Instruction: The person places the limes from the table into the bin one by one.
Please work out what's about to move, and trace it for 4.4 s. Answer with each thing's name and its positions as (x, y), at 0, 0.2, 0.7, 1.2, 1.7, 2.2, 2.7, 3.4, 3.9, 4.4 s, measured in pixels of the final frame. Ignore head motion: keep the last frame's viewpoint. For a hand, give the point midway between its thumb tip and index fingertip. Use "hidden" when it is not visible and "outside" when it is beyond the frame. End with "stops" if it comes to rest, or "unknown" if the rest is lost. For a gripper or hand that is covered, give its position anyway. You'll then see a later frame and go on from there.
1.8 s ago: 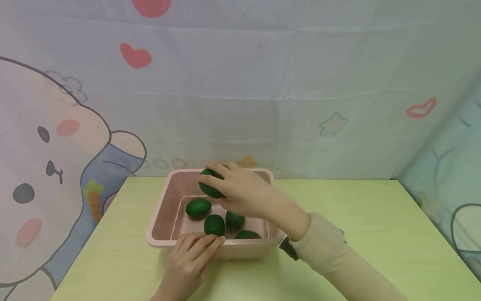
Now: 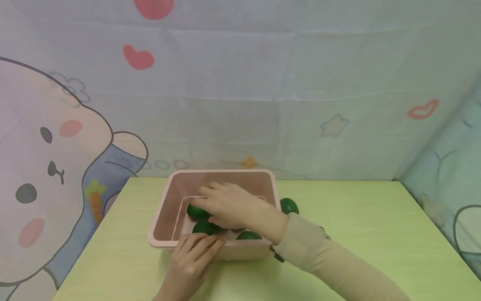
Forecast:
right hand: (202, 208) (205, 205) (210, 202) (216, 195) (226, 186) (237, 181) (248, 180) (261, 184) (271, 186) (278, 188)

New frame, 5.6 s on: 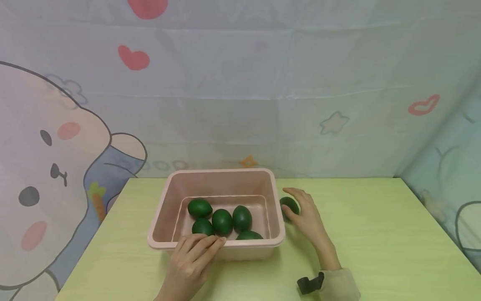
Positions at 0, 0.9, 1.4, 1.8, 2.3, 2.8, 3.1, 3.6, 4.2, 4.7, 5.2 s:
green lime: (289, 207) (288, 207) (289, 207) (289, 207) (290, 208) (291, 204) (295, 199) (302, 190) (302, 187) (300, 184) (293, 183)
right hand: (279, 195) (279, 199) (280, 202) (281, 201) (281, 201) (283, 198) (286, 194) (292, 186) (292, 183) (289, 180) (282, 180)

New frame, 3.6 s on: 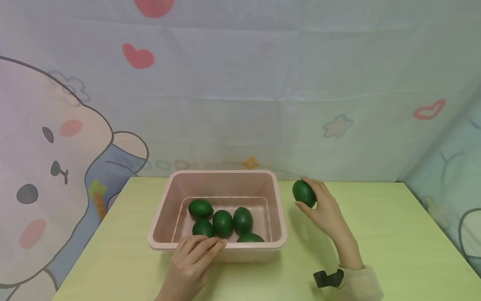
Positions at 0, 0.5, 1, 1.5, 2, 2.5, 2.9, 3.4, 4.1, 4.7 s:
green lime: (304, 193) (304, 190) (302, 187) (295, 186) (286, 187) (274, 191) (262, 202) (253, 211) (249, 226) (259, 226)
right hand: (294, 189) (294, 185) (291, 182) (284, 182) (276, 184) (264, 189) (252, 202) (245, 211) (244, 219) unknown

